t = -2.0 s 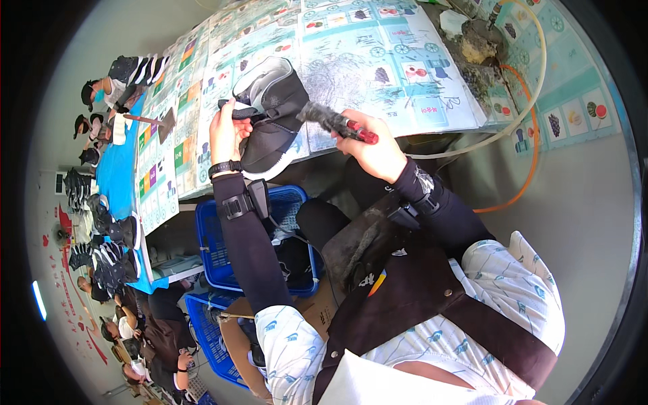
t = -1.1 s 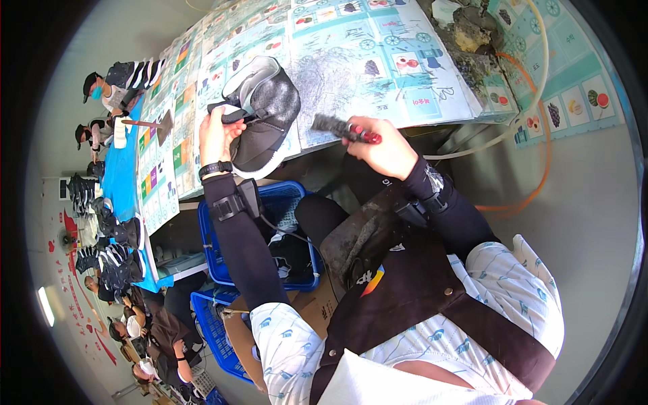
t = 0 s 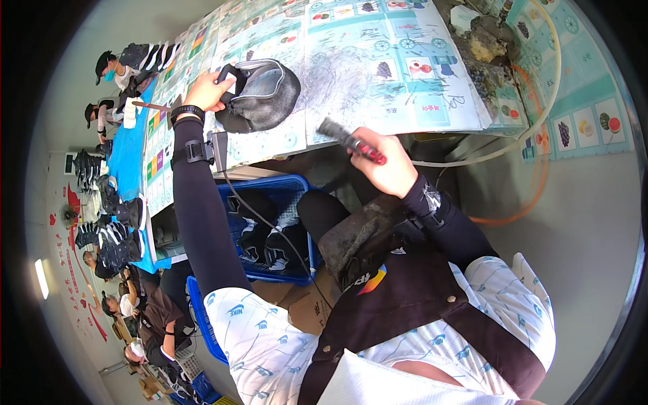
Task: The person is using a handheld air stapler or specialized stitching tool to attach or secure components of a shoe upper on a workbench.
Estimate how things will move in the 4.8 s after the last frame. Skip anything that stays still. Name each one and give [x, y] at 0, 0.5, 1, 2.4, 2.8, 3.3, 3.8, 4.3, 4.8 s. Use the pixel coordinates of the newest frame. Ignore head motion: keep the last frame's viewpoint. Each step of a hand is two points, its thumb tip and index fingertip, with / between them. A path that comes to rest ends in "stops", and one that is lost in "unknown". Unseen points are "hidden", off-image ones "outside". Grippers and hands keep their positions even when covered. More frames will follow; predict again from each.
black and red spray gun: [352, 142] [353, 160] [350, 170] [346, 162] [440, 57] [450, 67] stops
black shoe upper with white lining: [258, 95] [261, 100] [261, 102] [254, 98] [217, 159] [234, 211] [165, 189] hidden hidden
left hand: [232, 77]/[224, 80] [234, 71]/[235, 62] [237, 75]/[238, 63] [226, 77]/[231, 67] [159, 161]/[169, 160] [180, 207]/[192, 203] [129, 219]/[135, 207] [272, 248]/[270, 239] [292, 284]/[298, 289]
right hand: [359, 157]/[354, 147] [360, 173]/[356, 157] [358, 179]/[354, 167] [356, 170]/[350, 159] [441, 66]/[446, 36] [398, 98]/[392, 76] [413, 100]/[406, 84] [389, 121]/[378, 107] [348, 171]/[334, 165]

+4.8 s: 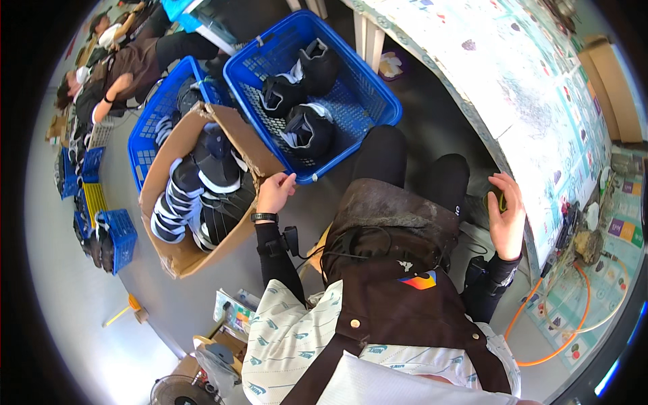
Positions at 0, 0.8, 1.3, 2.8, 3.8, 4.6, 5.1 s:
black shoe upper with white lining: [217, 160] [217, 160] [222, 156] [463, 141] [545, 175] [491, 98] [522, 135]
black shoe upper with white lining: [186, 177] [186, 177] [186, 177] [182, 184] outside outside outside
left hand: [294, 173]/[292, 182] [207, 167]/[205, 171] [221, 174]/[216, 183] [228, 166]/[200, 154] outside [480, 54]/[472, 21] [530, 111]/[556, 95]
right hand: [494, 193]/[495, 178] [477, 182]/[474, 168] [471, 173]/[469, 158] [506, 178]/[513, 161] [565, 228]/[574, 226] [552, 133]/[542, 112] [558, 155]/[570, 143]

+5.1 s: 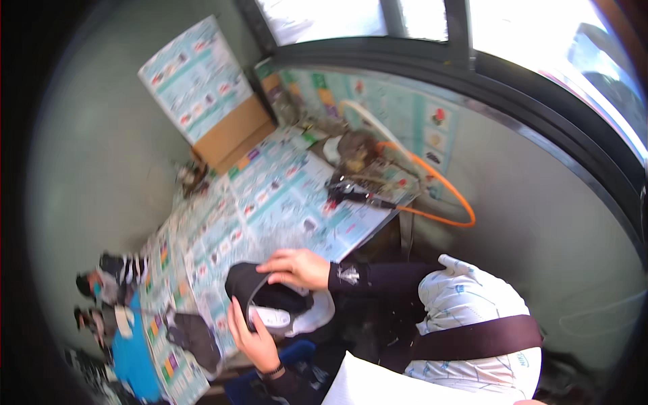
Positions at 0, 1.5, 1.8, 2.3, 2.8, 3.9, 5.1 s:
black and red spray gun: [350, 191] [350, 191] [350, 191] [350, 191] [350, 191] [341, 192] [325, 216]
black shoe upper with white lining: [275, 299] [319, 314] [295, 313] [284, 303] [282, 279] [261, 262] [253, 261]
left hand: [252, 309]/[234, 295] [261, 294]/[260, 299] [240, 303]/[232, 289] [247, 302]/[242, 293] [251, 299]/[247, 290] [224, 271]/[221, 263] [224, 262]/[228, 259]
right hand: [272, 278]/[261, 266] [285, 279]/[283, 274] [294, 269]/[276, 259] [294, 270]/[289, 254] [310, 265]/[305, 246] [347, 205]/[347, 193] [334, 228]/[330, 223]

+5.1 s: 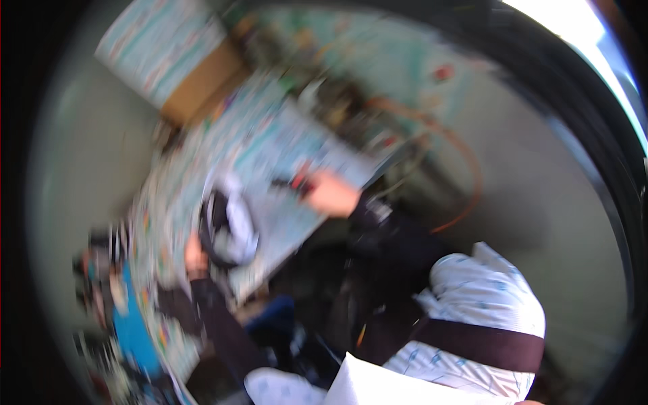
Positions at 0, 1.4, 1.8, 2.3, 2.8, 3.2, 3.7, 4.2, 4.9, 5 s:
black and red spray gun: [294, 184] [261, 209] [268, 220] [249, 226] [257, 227] [259, 232] [251, 222] [251, 236] [251, 243] [251, 243]
black shoe upper with white lining: [228, 223] [232, 219] [232, 224] [225, 218] [226, 222] [224, 222] [219, 223] [220, 223] [221, 252] [217, 262]
left hand: [199, 228]/[203, 222] [200, 222]/[207, 224] [195, 226]/[199, 223] [191, 229]/[193, 224] [194, 235]/[192, 227] [187, 241]/[183, 233] [189, 235]/[192, 234] [193, 235]/[193, 236] [187, 264]/[189, 255] [186, 268]/[186, 257]
right hand: [305, 197]/[301, 189] [281, 209]/[279, 208] [287, 213]/[286, 211] [274, 223]/[269, 219] [280, 227]/[278, 223] [282, 228]/[280, 226] [272, 222]/[270, 219] [270, 234]/[269, 229] [274, 240]/[271, 236] [273, 240]/[269, 236]

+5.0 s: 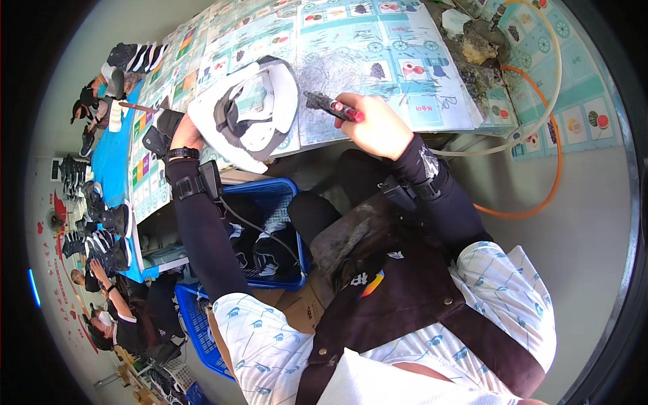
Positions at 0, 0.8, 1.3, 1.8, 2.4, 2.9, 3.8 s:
black and red spray gun: [334, 107] [320, 122] [321, 131] [338, 93] [326, 103] [338, 101] [349, 105]
black shoe upper with white lining: [248, 109] [251, 121] [252, 127] [274, 110] [273, 115] stops
left hand: [209, 100]/[215, 88] [212, 97]/[222, 89] [219, 87]/[230, 86] [235, 79]/[238, 76] stops
right hand: [345, 119]/[340, 113] [335, 126]/[330, 121] [335, 137]/[330, 131] [350, 114]/[343, 107] [338, 120]/[335, 117] [346, 116]/[342, 107] [353, 122]/[350, 113]

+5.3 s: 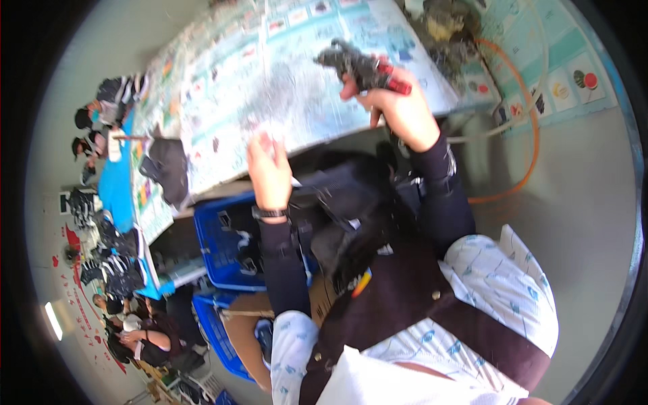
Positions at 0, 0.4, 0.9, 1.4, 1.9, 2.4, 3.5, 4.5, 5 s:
black and red spray gun: [361, 69] [386, 97] [374, 98] [345, 85] [316, 101] [315, 104] [327, 83] [322, 111] [358, 69]
black shoe upper with white lining: [339, 202] [307, 182] [227, 239] [245, 79] [247, 78] [232, 83] [224, 80] [234, 118] [212, 114]
left hand: [278, 138]/[265, 132] [331, 210]/[293, 200] [193, 251]/[179, 247] [284, 53]/[282, 42] [277, 49]/[272, 39] [264, 58]/[265, 44] [263, 80]/[260, 61] [270, 139]/[252, 125] [211, 137]/[199, 135]
right hand: [364, 94]/[351, 82] [390, 118]/[375, 106] [381, 123]/[363, 104] [352, 102]/[350, 94] [330, 108]/[328, 104] [322, 120]/[322, 113] [339, 89]/[336, 91] [337, 124]/[330, 116] [368, 82]/[370, 72]

